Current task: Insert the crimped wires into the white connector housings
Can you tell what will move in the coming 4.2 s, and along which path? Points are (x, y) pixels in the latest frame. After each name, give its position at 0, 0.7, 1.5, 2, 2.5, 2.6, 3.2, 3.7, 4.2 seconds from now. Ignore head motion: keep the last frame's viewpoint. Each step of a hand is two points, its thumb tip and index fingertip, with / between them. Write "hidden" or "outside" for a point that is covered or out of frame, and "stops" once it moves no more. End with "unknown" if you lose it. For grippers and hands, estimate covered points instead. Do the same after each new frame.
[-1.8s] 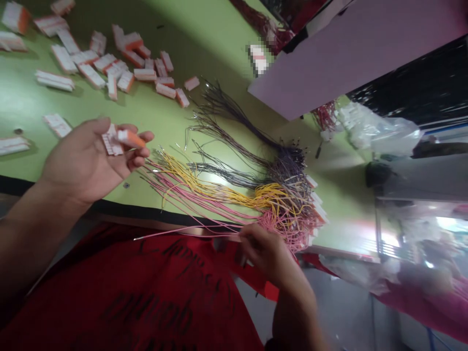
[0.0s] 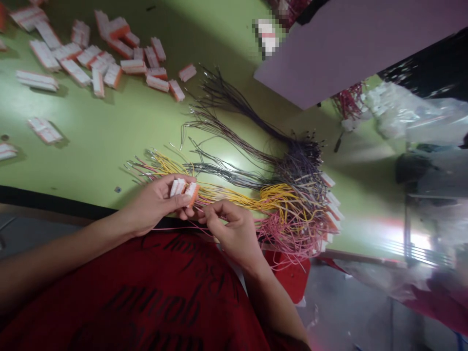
white and orange connector housing: (191, 193) (192, 194) (191, 199) (191, 203) (196, 190) (192, 184) (198, 184) (201, 186) (202, 189)
white and orange connector housing: (178, 187) (179, 189) (179, 194) (183, 199) (187, 188) (183, 182) (188, 177) (190, 181) (190, 183)
pink crimped wire: (210, 215) (205, 215) (219, 233) (217, 240) (224, 228) (226, 226) (233, 228) (235, 230) (231, 229)
yellow crimped wire: hidden hidden (215, 195) (228, 194) (190, 209) (212, 188) (218, 188) (216, 189) (212, 186)
left hand: (199, 197)/(193, 184) (199, 199)/(194, 187) (196, 202)/(196, 194) (196, 212)/(198, 208) (205, 197)/(204, 185) (201, 189)/(199, 178) (204, 180)/(203, 174) (206, 184)/(206, 178) (208, 187)/(207, 180)
right hand: (207, 211)/(203, 220) (202, 214)/(199, 221) (217, 185)/(212, 191) (238, 195)/(233, 197) (195, 207)/(191, 207) (208, 189)/(207, 194) (219, 183)/(213, 191) (218, 184)/(216, 192) (212, 183)/(211, 190)

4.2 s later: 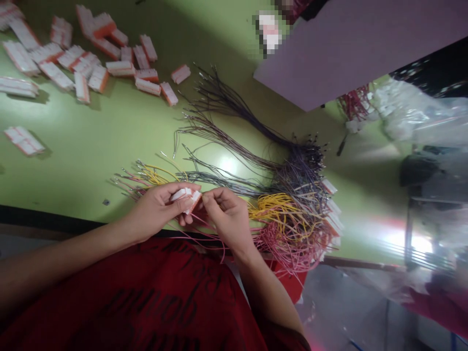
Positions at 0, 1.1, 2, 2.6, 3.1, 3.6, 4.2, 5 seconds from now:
white and orange connector housing: (193, 201) (193, 192) (193, 184) (194, 183) (194, 186) (195, 188) (203, 168) (200, 168)
white and orange connector housing: (181, 195) (182, 187) (186, 183) (183, 177) (183, 179) (184, 181) (192, 161) (190, 161)
pink crimped wire: (222, 246) (224, 229) (227, 244) (225, 233) (222, 237) (222, 235) (237, 210) (232, 210)
yellow crimped wire: (204, 198) (220, 200) hidden hidden hidden hidden (228, 173) (226, 174)
gray crimped wire: hidden (222, 176) (201, 191) (213, 182) (208, 184) (205, 185) (219, 178) (217, 176)
brown crimped wire: hidden hidden hidden hidden hidden hidden (232, 146) (242, 153)
left hand: (199, 200)/(199, 190) (200, 190)/(199, 184) (209, 188)/(204, 185) (203, 180)/(199, 173) (201, 183)/(201, 176) (205, 186)/(202, 179) (210, 162)/(208, 159) (208, 163)/(206, 161)
right hand: (204, 194)/(203, 202) (227, 169)/(221, 174) (208, 187)/(199, 186) (217, 184)/(211, 190) (211, 185)/(205, 195) (203, 186)/(202, 195) (240, 149)/(233, 154) (245, 152)/(239, 154)

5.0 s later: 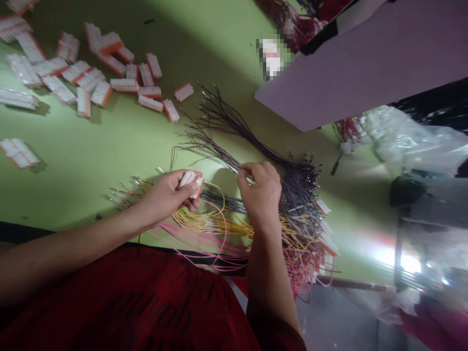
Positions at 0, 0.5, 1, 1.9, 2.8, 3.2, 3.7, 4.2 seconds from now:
white and orange connector housing: (196, 186) (196, 188) (197, 189) (200, 189) (198, 188) (202, 194) stops
pink crimped wire: (225, 232) (223, 237) (224, 253) (220, 259) (218, 260) (227, 251) (224, 254) (222, 255)
brown crimped wire: (238, 171) (242, 179) (190, 203) (217, 212) (217, 207) (221, 197) (219, 202) (217, 200)
left hand: (204, 183)/(203, 179) (203, 187)/(204, 188) (210, 194)/(202, 195) (208, 190)/(205, 183) (207, 189)/(202, 182) (209, 194)/(205, 184) (211, 194)/(205, 183) (207, 194)/(206, 185)
right hand: (241, 171)/(236, 171) (261, 191)/(258, 193) (197, 192)/(185, 191) (217, 213)/(212, 218) (221, 209)/(213, 215) (222, 201)/(216, 201) (226, 204)/(217, 207) (223, 201)/(214, 206)

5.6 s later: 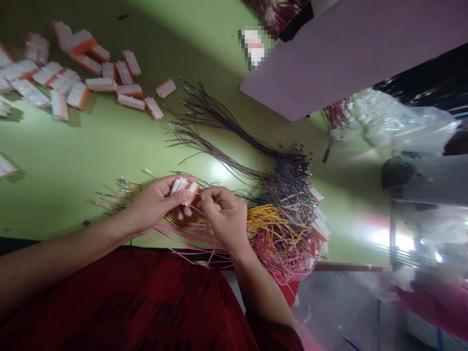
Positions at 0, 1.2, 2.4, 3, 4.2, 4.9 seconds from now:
white and orange connector housing: (191, 193) (185, 184) (193, 187) (191, 188) (193, 193) (192, 196)
white and orange connector housing: (178, 186) (172, 179) (179, 184) (179, 182) (181, 184) (181, 186)
pink crimped wire: (214, 248) (217, 228) (211, 263) (218, 245) (211, 254) (208, 257)
dark purple crimped wire: hidden (223, 162) (186, 205) (211, 194) (204, 198) (199, 198)
left hand: (198, 192)/(196, 182) (191, 183)/(190, 175) (203, 200)/(198, 184) (198, 189)/(193, 178) (203, 194)/(196, 184) (202, 195)/(197, 190)
right hand: (205, 194)/(200, 201) (226, 148)/(219, 158) (187, 206)/(178, 205) (211, 197)/(204, 198) (207, 197)/(199, 203) (198, 200)/(194, 207)

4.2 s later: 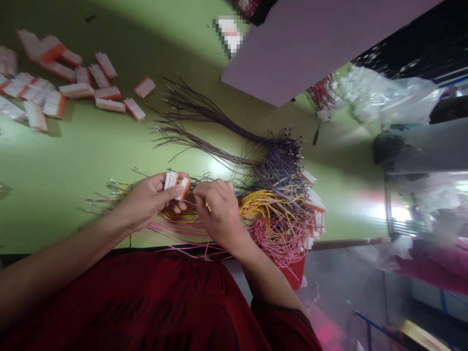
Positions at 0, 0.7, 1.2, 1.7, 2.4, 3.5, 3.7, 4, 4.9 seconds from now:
white and orange connector housing: (183, 188) (182, 191) (183, 186) (318, 218) (330, 218) stops
white and orange connector housing: (170, 180) (171, 183) (168, 181) (138, 192) (102, 200) (134, 212) (147, 220) (143, 234) (159, 227)
pink crimped wire: (207, 245) (205, 248) (205, 255) hidden hidden hidden hidden hidden hidden
dark purple crimped wire: (195, 192) (191, 193) (200, 182) hidden hidden hidden hidden hidden hidden
pink crimped wire: hidden hidden hidden hidden hidden outside (160, 254) (180, 230) (175, 240)
left hand: (192, 188)/(187, 179) (193, 189)/(189, 185) (191, 187)/(188, 177) (152, 187)/(158, 185) (117, 197)/(117, 200) (139, 220)/(138, 203) (149, 228)/(153, 216) (146, 224)/(145, 232) (163, 234)/(161, 215)
right hand: (199, 191)/(191, 198) (190, 194)/(186, 202) (183, 203)/(185, 187) (315, 212)/(324, 213) (216, 221)/(205, 221) outside (158, 258)/(147, 264) (183, 231)/(176, 236) (173, 239)/(169, 252)

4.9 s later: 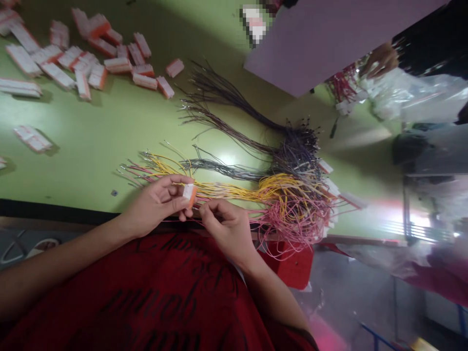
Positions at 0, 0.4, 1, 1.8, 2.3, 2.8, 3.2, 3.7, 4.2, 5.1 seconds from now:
white and orange connector housing: (189, 194) (188, 199) (187, 195) (197, 172) (200, 175) (202, 180) (203, 180) (204, 177) (202, 177) (204, 166)
pink crimped wire: (203, 207) (197, 210) (215, 232) (228, 214) (230, 215) (230, 218) (230, 218) (231, 216) (230, 214) (237, 218)
yellow crimped wire: hidden hidden (215, 188) (217, 179) (217, 177) (216, 180) (213, 178) (231, 181) (233, 186) (218, 167)
left hand: (193, 199)/(190, 184) (193, 205)/(187, 192) (192, 201)/(190, 189) (206, 172)/(203, 163) (204, 171)/(204, 167) (207, 179)/(209, 172) (208, 180)/(208, 173) (211, 178)/(208, 170) (207, 175)/(206, 169) (214, 163)/(208, 159)
right hand: (201, 206)/(197, 217) (193, 209)/(191, 221) (219, 186)/(213, 189) (218, 179)/(215, 181) (220, 176)/(215, 183) (217, 178)/(216, 185) (213, 175)/(214, 183) (230, 163)/(224, 170) (226, 159)/(220, 164) (217, 173)/(210, 176)

